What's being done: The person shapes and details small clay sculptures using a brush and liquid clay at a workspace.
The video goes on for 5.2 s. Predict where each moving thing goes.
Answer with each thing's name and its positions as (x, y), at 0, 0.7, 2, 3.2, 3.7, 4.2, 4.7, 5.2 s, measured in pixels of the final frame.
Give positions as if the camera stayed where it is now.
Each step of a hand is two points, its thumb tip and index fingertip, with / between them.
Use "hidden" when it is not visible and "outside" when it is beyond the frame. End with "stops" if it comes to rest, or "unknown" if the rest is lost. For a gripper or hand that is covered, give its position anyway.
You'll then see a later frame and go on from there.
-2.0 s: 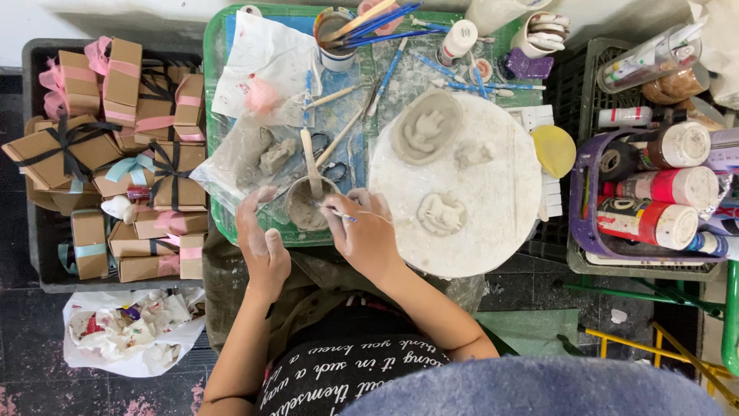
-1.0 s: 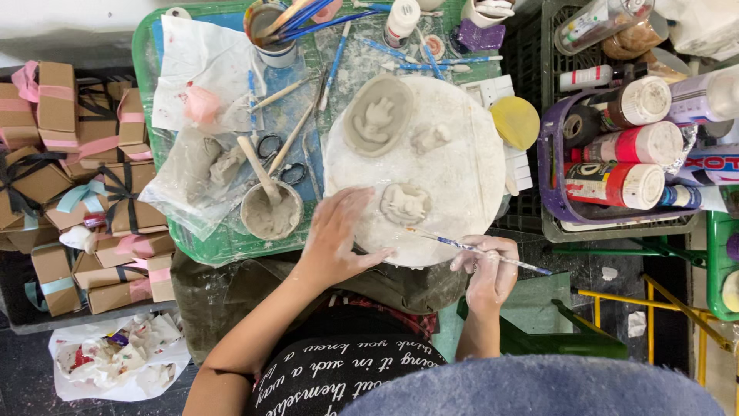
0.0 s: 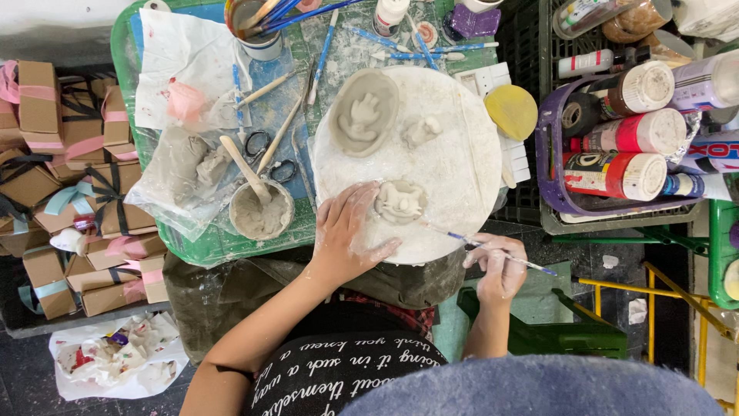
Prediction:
thin blue-and-white paintbrush: (485, 247) (481, 253) (488, 236) (281, 231) (385, 226) (487, 254) (469, 233) (479, 225)
left hand: (398, 242)/(373, 188) (400, 242)/(377, 186) (404, 240)/(382, 189) (191, 274)/(196, 210) (274, 255)/(241, 223) (405, 235)/(369, 180) (390, 232)/(364, 173) (391, 232)/(365, 175)
right hand: (493, 249)/(487, 244) (481, 252)/(477, 250) (497, 237)/(493, 231) (264, 228)/(268, 219) (392, 221)/(388, 218) (498, 249)/(493, 249) (476, 232)/(470, 228) (482, 226)/(477, 219)

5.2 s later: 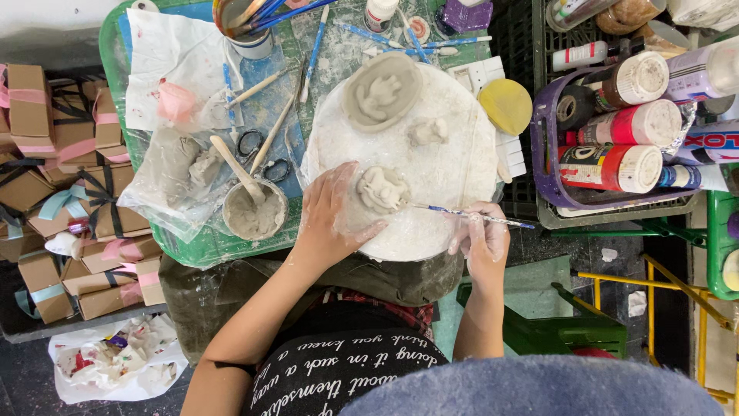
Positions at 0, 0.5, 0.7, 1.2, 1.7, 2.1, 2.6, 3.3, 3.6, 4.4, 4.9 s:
thin blue-and-white paintbrush: (471, 215) (467, 225) (478, 226) (466, 234) (455, 236) (464, 242) (474, 246) (479, 242) (482, 244) (493, 234) (501, 236)
left hand: (382, 224)/(353, 166) (382, 223)/(352, 166) (383, 226)/(352, 169) (384, 233)/(359, 176) (376, 234)/(369, 195) stops
right hand: (473, 215)/(469, 209) (473, 223)/(469, 218) (480, 222)/(475, 219) (474, 233)/(467, 231) (465, 239)/(462, 232) (470, 242)/(467, 237) (479, 246)/(473, 242) (488, 242)/(482, 237) (491, 242)/(486, 236) (492, 232)/(488, 227) (504, 229)/(494, 229)

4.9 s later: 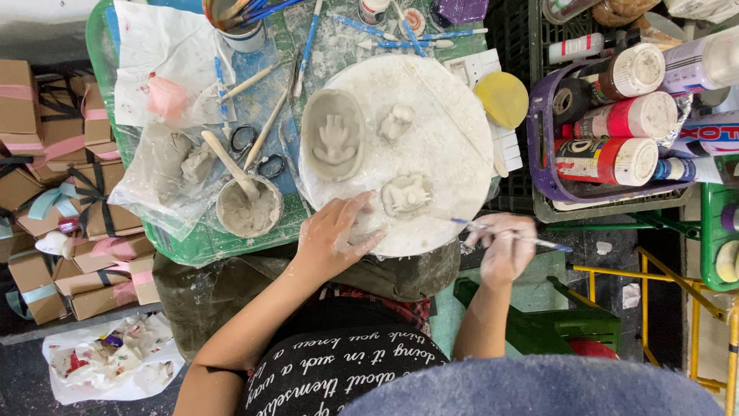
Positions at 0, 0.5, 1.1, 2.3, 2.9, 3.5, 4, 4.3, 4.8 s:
thin blue-and-white paintbrush: (500, 233) (474, 245) (467, 255) (502, 235) (494, 251) (499, 226) (488, 247) (454, 274) (465, 274)
right hand: (503, 227)/(493, 227) (480, 245)/(475, 241) (473, 250)/(469, 245) (506, 234)/(499, 229) (494, 247)/(489, 243) (509, 225)/(502, 220) (491, 246)/(485, 238) (450, 266)/(448, 261) (472, 263)/(466, 266)

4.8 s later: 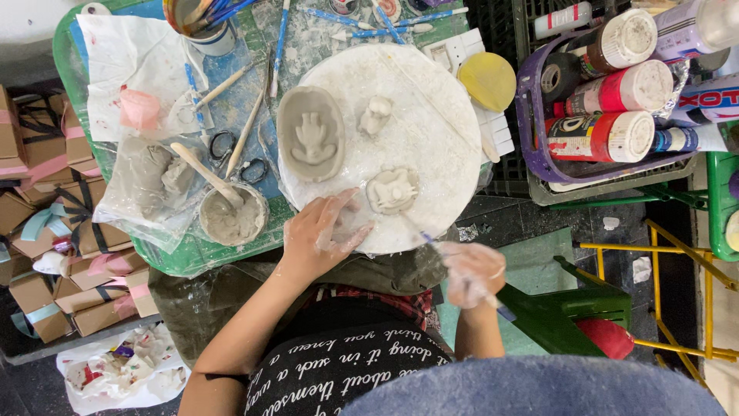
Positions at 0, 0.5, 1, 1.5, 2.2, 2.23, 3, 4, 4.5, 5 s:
thin blue-and-white paintbrush: (456, 266) (494, 224) (492, 245) (507, 222) (254, 252) (256, 248) (439, 213) (289, 238) (296, 229) (514, 209)
flat wooden stirring stick: (206, 173) (206, 173) (206, 173) (206, 173) (206, 173) (206, 173) (202, 181) (172, 230) (179, 223) (179, 223)
left hand: (367, 225)/(355, 189) (367, 226)/(356, 189) (375, 250)/(376, 241) (368, 272)/(372, 268) (146, 244)/(151, 244) (146, 242)/(149, 242) (215, 182)/(198, 171) (177, 232)/(164, 228) (162, 239)/(102, 232) (327, 244)/(296, 209)
right hand: (462, 254)/(457, 258) (500, 219)/(494, 220) (497, 245)/(497, 237) (515, 216)/(510, 215) (236, 245)/(239, 238) (239, 241)/(243, 235) (439, 208)/(439, 203) (278, 235)/(277, 231) (288, 225)/(285, 220) (527, 207)/(522, 204)

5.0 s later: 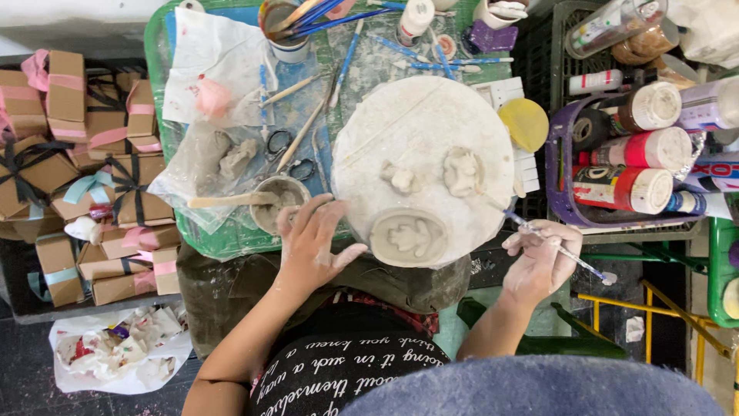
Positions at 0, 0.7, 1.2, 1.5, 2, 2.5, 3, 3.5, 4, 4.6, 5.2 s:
thin blue-and-white paintbrush: (543, 237) (525, 240) (522, 241) (516, 253) (499, 243) (499, 244) (516, 243) (514, 242) (517, 249) (505, 244) (493, 247)
left hand: (364, 244)/(342, 206) (358, 230)/(342, 196) stops
right hand: (555, 236)/(551, 233) (531, 238)/(527, 235) (528, 244)/(526, 239) (517, 254)/(520, 248) (498, 240)/(498, 235) (502, 243)/(501, 238) (516, 242)/(514, 237) (515, 241)/(515, 237) (517, 245)/(515, 241) (509, 244)/(507, 234) (497, 240)/(495, 232)

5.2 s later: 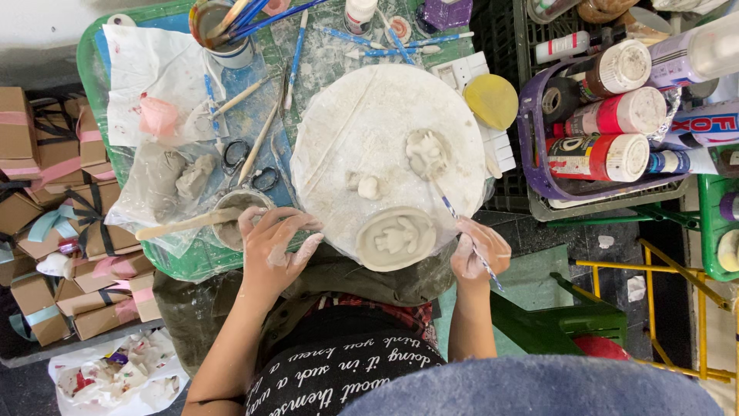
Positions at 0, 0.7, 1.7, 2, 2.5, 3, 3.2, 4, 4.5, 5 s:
thin blue-and-white paintbrush: (465, 235) (486, 212) (459, 231) (460, 232) (463, 237) (464, 238) (468, 226) (472, 210) (492, 206) (491, 193)
left hand: (320, 234)/(313, 218) (322, 232)/(312, 218) (321, 235)/(313, 219) (322, 235)/(313, 221) (321, 234)/(313, 218) (323, 235)/(313, 219) (324, 236)/(314, 221) (334, 245)/(327, 226) (327, 239)/(321, 221) (326, 236)/(318, 219)
right hand: (468, 227)/(467, 218) (492, 211)/(483, 205) (457, 224)/(456, 216) (458, 225)/(457, 216) (459, 229)/(457, 219) (460, 230)/(460, 221) (457, 215)/(461, 209) (471, 201)/(467, 199) (497, 200)/(487, 194) (508, 193)/(494, 188)

